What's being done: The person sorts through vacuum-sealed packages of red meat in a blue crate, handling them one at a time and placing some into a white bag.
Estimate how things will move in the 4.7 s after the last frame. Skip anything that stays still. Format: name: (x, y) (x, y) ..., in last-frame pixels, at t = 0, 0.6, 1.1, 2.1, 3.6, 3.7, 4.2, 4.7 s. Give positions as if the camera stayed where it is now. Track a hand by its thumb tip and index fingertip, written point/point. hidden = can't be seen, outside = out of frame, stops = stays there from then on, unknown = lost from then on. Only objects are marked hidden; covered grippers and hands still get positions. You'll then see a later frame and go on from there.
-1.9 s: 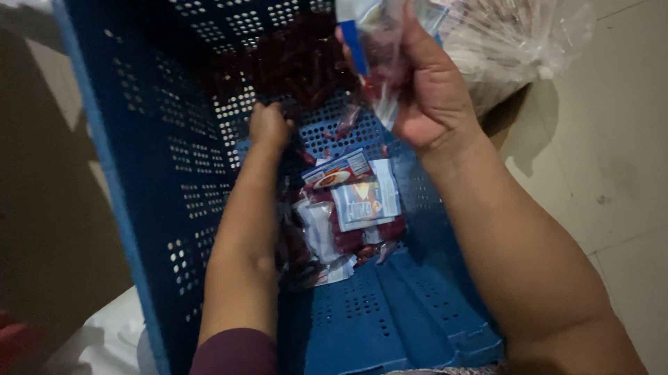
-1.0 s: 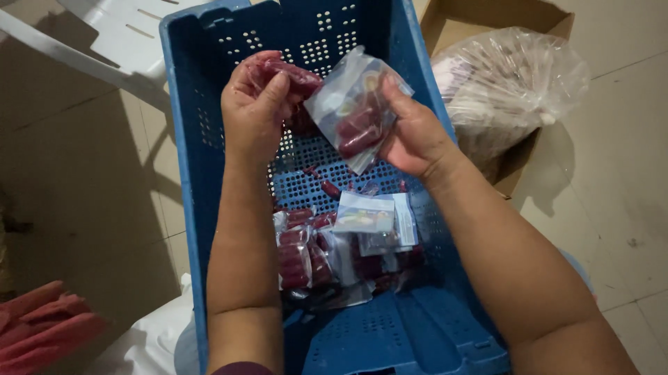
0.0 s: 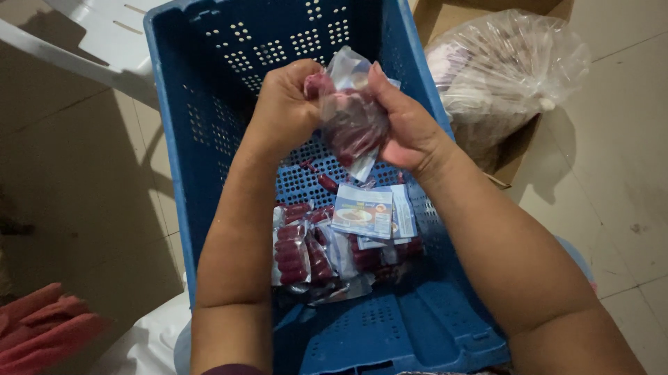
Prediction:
clear plastic pouch of red sausages: (355, 117) (356, 112) (351, 114) (330, 183) (302, 210) (301, 207) (304, 208) (367, 145)
crumpled pink sausage casings: (314, 83) (307, 76) (305, 64) (283, 161) (247, 174) (247, 175) (266, 159) (285, 143)
left hand: (353, 102)/(325, 101) (322, 88)/(303, 86) (307, 77)/(319, 67) (285, 168)/(298, 156) (280, 179)/(272, 159) (282, 178)/(275, 159) (299, 186)/(290, 174) (295, 132)/(283, 140)
right hand: (369, 68)/(338, 78) (369, 69)/(340, 81) (352, 87)/(338, 88) (343, 147)/(317, 160) (304, 228)/(286, 185) (307, 223)/(288, 184) (312, 181)/(294, 168) (371, 129)/(359, 119)

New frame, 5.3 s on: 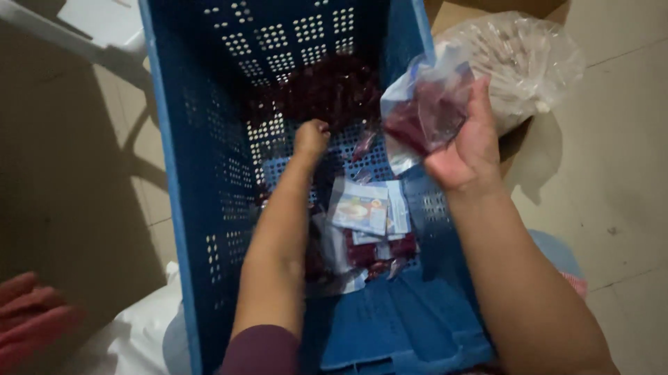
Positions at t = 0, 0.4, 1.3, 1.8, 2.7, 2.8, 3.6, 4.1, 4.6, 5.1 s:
clear plastic pouch of red sausages: (428, 109) (426, 102) (390, 122) (369, 141) (390, 123) (393, 113) (443, 103) (424, 99) (384, 122) (369, 144)
red sausage in casing: hidden (333, 127) (327, 89) (373, 106) hidden hidden hidden hidden hidden hidden
red sausage in casing: hidden hidden hidden hidden hidden hidden hidden (310, 91) (330, 93) (357, 107)
crumpled pink sausage casings: hidden hidden (293, 85) (330, 104) (314, 104) (286, 139) (309, 128) (316, 125) (311, 92) (331, 105)
left hand: (329, 133)/(328, 126) (341, 130)/(335, 131) (329, 108)/(320, 82) (366, 124)/(350, 114) (306, 94)/(300, 74) (286, 89)/(270, 114) (332, 123)/(325, 128) (329, 97)/(324, 98) (357, 120)/(352, 91) (363, 124)/(353, 117)
right hand: (487, 74)/(446, 74) (465, 78)/(433, 72) (447, 77)/(403, 82) (375, 118)/(369, 111) (433, 81)/(398, 81) (445, 81)/(403, 78) (505, 77)/(468, 63) (484, 75)/(430, 66) (437, 88)/(394, 75) (390, 107)/(360, 107)

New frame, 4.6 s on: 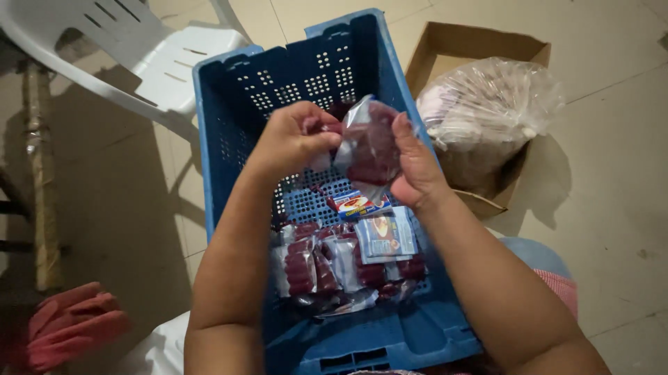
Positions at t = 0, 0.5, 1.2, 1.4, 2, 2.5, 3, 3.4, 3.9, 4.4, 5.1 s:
clear plastic pouch of red sausages: (368, 146) (357, 163) (353, 168) (350, 173) (378, 136) (379, 138) (371, 153) (356, 166) (342, 181) (337, 179) (324, 208)
red sausage in casing: (326, 127) (346, 135) (359, 135) (355, 141) hidden hidden hidden hidden hidden hidden hidden
crumpled pink sausage casings: (311, 127) (326, 135) (310, 148) (307, 182) (85, 362) outside outside hidden hidden hidden hidden
left hand: (347, 146)/(343, 125) (352, 148)/(344, 143) (338, 151)/(332, 149) (315, 156)/(304, 161) (81, 357)/(72, 370) outside outside (292, 200)/(285, 177) (298, 189)/(295, 172) (303, 222)/(291, 214) (296, 194)/(288, 182)
right hand: (402, 116)/(375, 111) (371, 134)/(350, 137) (354, 144)/(349, 142) (349, 147)/(341, 147) (398, 114)/(385, 111) (378, 139)/(380, 123) (379, 124)/(377, 121) (368, 146)/(349, 136) (346, 166)/(331, 155) (344, 158)/(336, 151) (322, 185)/(310, 182)

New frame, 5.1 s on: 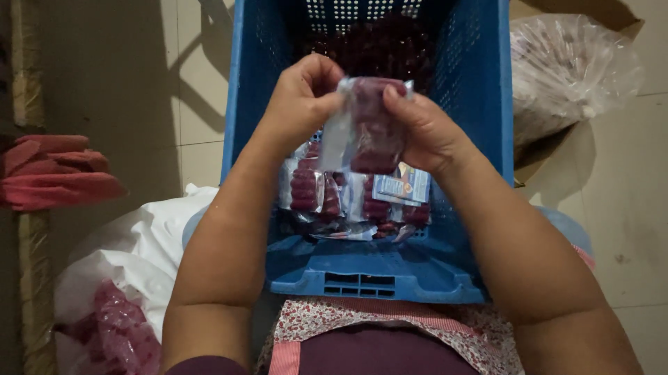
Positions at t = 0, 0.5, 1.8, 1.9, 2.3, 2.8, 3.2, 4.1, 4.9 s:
clear plastic pouch of red sausages: (366, 125) (363, 124) (352, 187) stops
blue printed plastic pouch: (382, 139) (382, 139) (382, 139) (382, 139) (389, 140) (401, 19) (467, 61) (444, 89) (463, 81)
left hand: (344, 98)/(340, 79) (343, 77)/(339, 75) (334, 155)/(335, 153) (353, 150)/(347, 148) (373, 140)/(363, 141) (377, 22)/(371, 12) (404, 55)/(385, 38) (356, 109)/(357, 101) (383, 79)/(373, 85)
right hand: (385, 92)/(363, 89) (381, 93)/(363, 93) (456, 45)/(446, 55) (451, 45)/(443, 53) (458, 47)/(455, 45) (463, 30)/(420, 62) (458, 48)/(459, 53) (470, 59)/(465, 41) (485, 54)/(481, 34)

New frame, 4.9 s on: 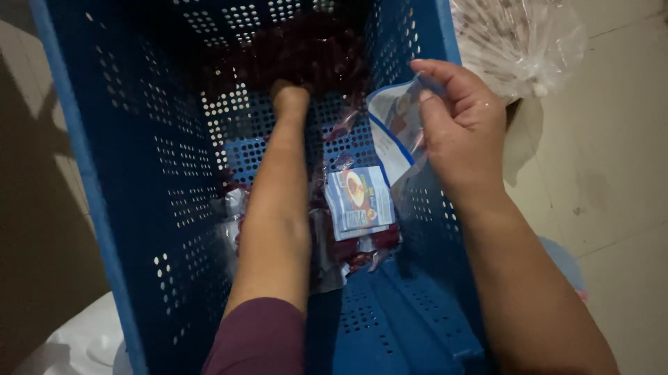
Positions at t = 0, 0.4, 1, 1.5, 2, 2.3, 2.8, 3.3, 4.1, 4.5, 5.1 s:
blue printed plastic pouch: (402, 125) (385, 132) (371, 159) (392, 144) (355, 90) (402, 71) (418, 65) (445, 38) (407, 73) (399, 80) (447, 61)
red sausage in casing: hidden (291, 89) (357, 119) (369, 134) (349, 113) (389, 113) (405, 113) (414, 105) (395, 124) (394, 135) hidden
red sausage in casing: hidden hidden hidden hidden hidden hidden hidden hidden (313, 62) (368, 95) hidden
left hand: (306, 79)/(297, 86) (299, 104)/(291, 93) (361, 124)/(372, 98) (366, 136)/(366, 138) (331, 114)/(329, 99) (381, 109)/(375, 86) (325, 70)/(306, 65) (333, 65)/(322, 70) (300, 59)/(291, 35) (376, 92)/(357, 88) (329, 54)/(330, 33)
right hand: (423, 91)/(412, 64) (405, 91)/(393, 59) (379, 90)/(369, 82) (387, 78)/(377, 70) (483, 56)/(483, 14) (417, 79)/(412, 57) (420, 81)/(418, 59) (449, 70)/(430, 48) (421, 65)/(408, 53) (421, 70)/(395, 57) (477, 55)/(437, 31)

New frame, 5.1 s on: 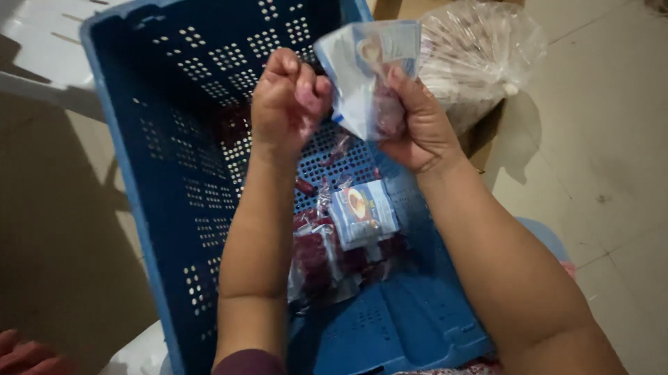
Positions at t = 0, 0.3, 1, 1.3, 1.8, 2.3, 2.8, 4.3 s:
blue printed plastic pouch: (368, 78) (373, 59) (371, 63) (353, 82) (334, 103) (353, 102) (372, 79) (350, 98)
red sausage with long casing: hidden hidden (306, 116) (239, 83) (272, 88) (287, 102) (280, 96) (242, 67)
left hand: (297, 89)/(296, 76) (344, 109)/(342, 111) (307, 132)/(305, 117) (256, 97)/(242, 63) (307, 98)/(292, 92) (346, 101)/(331, 101) (309, 107)/(311, 100) (285, 108)/(280, 99)
right hand: (393, 71)/(369, 60) (432, 53)/(379, 53) (420, 54)/(387, 49) (400, 57)/(358, 70) (358, 85)/(336, 92) (368, 84)/(351, 86) (429, 53)/(380, 57) (377, 76)/(361, 74)

